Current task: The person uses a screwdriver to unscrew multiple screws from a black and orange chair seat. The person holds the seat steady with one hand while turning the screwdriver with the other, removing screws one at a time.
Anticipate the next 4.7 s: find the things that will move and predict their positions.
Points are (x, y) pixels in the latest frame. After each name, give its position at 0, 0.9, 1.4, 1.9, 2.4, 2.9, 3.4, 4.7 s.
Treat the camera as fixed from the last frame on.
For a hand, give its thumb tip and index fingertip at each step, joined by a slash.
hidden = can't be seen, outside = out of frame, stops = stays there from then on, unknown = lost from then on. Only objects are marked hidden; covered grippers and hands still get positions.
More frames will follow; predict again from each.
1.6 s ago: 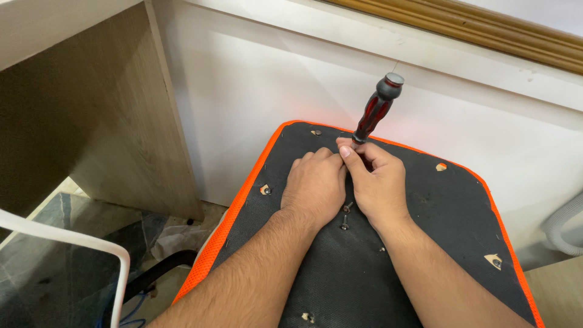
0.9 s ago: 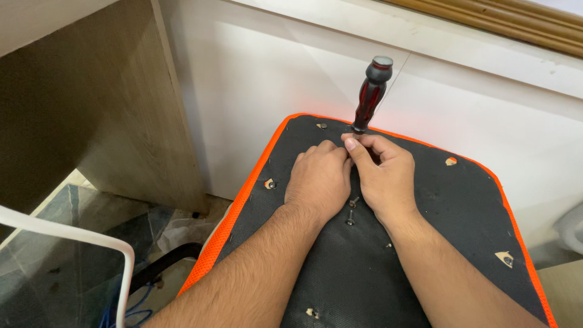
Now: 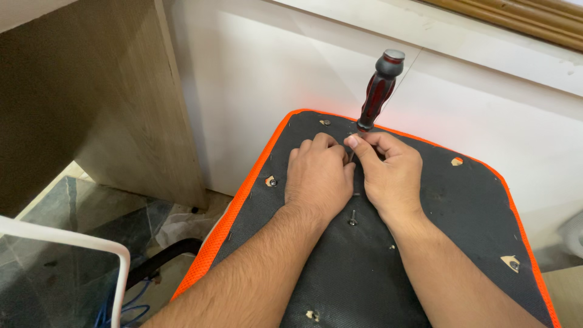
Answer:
black and red screwdriver: (376, 98) (380, 98) (383, 95) (388, 95) (388, 93) (381, 95) (385, 96) (387, 94)
left hand: (351, 169)/(344, 163) (353, 151)/(353, 145) (352, 149)/(355, 143) (355, 153)/(354, 146) (354, 154)/(350, 153) (352, 152)/(357, 141) (351, 153)/(354, 143) (353, 157)/(350, 153)

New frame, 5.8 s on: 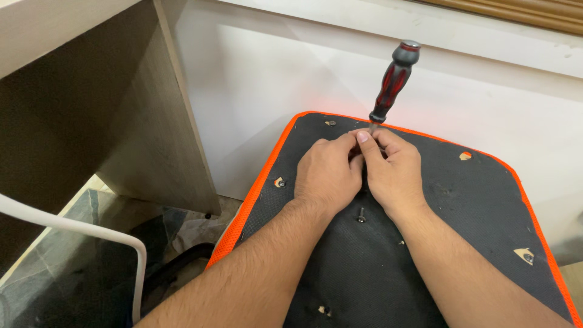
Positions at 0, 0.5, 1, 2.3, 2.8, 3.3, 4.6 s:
black and red screwdriver: (390, 89) (386, 90) (394, 93) (383, 92) (375, 90) (389, 97) (375, 95)
left hand: (361, 153)/(359, 144) (359, 166)/(356, 151) (357, 162)/(354, 150) (356, 163)/(353, 152) (356, 165)/(352, 155) (358, 163)/(353, 154) (359, 159)/(353, 159)

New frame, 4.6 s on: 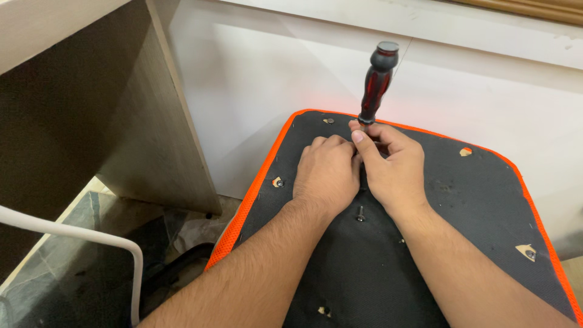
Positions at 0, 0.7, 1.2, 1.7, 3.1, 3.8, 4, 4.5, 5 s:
black and red screwdriver: (374, 91) (382, 93) (382, 91) (395, 96) (385, 98) (387, 102) (371, 101) (385, 101) (389, 93)
left hand: (359, 157)/(353, 157) (358, 163)/(352, 159) (359, 163)/(352, 159) (357, 162)/(354, 158) (359, 154)/(357, 154) (356, 160)/(354, 148) (356, 161)/(354, 150) (366, 153)/(362, 151) (368, 148)/(357, 149)
right hand: (356, 134)/(353, 129) (358, 136)/(356, 132) (358, 134)/(360, 139) (358, 135)/(363, 136) (358, 133)/(360, 135) (357, 138)/(361, 140) (357, 136)/(377, 115) (366, 128)/(364, 122) (361, 129)/(370, 113)

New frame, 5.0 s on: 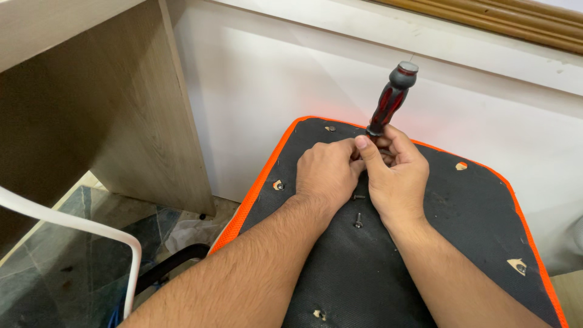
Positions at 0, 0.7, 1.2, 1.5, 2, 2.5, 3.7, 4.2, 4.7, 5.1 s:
black and red screwdriver: (388, 107) (390, 106) (401, 110) (388, 105) (390, 102) (388, 104) (386, 100) (388, 99) (393, 101) (382, 101)
left hand: (365, 158)/(355, 158) (369, 153)/(356, 158) (369, 156)/(364, 156) (363, 152)/(356, 153) (362, 155)/(358, 154) (365, 153)/(361, 144) (363, 161)/(356, 155) (358, 170)/(353, 162) (356, 170)/(353, 162) (355, 170)/(349, 164)
right hand: (360, 139)/(369, 124) (365, 138)/(366, 128) (367, 133)/(360, 128) (361, 137)/(356, 140) (362, 137)/(356, 141) (360, 142)/(357, 142) (362, 140)/(359, 141) (361, 140)/(360, 138) (362, 140)/(362, 145) (360, 144)/(358, 144)

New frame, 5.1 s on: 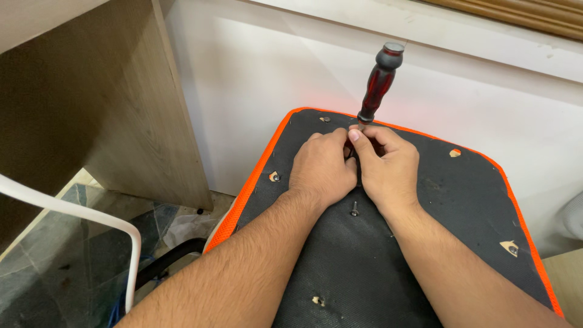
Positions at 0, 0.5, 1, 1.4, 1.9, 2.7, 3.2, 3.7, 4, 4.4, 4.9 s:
black and red screwdriver: (376, 90) (372, 88) (387, 95) (390, 93) (394, 95) (387, 93) (381, 93) (382, 94) (382, 95) (396, 96) (381, 95)
left hand: (351, 161)/(344, 155) (351, 161)/(346, 153) (351, 158)/(344, 151) (349, 161)/(345, 152) (349, 161)/(347, 148) (349, 161)/(347, 144) (348, 160)/(344, 150) (350, 159)/(345, 146) (350, 159)/(346, 143) stops

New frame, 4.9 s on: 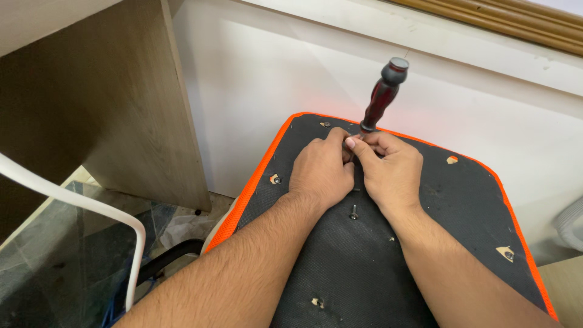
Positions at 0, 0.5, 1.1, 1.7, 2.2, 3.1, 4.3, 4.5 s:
black and red screwdriver: (380, 101) (382, 100) (387, 109) (392, 105) (380, 101) (387, 101) (405, 112) (400, 108)
left hand: (350, 163)/(344, 144) (350, 163)/(346, 142) (348, 164)/(343, 150) (357, 161)/(350, 157) (357, 161)/(350, 158) (357, 148)/(359, 145) (365, 154)/(358, 158) (362, 152)/(356, 152)
right hand: (353, 140)/(354, 142) (357, 138)/(358, 138) (354, 140)/(363, 122) (366, 125)/(362, 118) (368, 126)/(357, 117) (373, 129)/(368, 111) (371, 125)/(373, 121) (366, 127)/(367, 127)

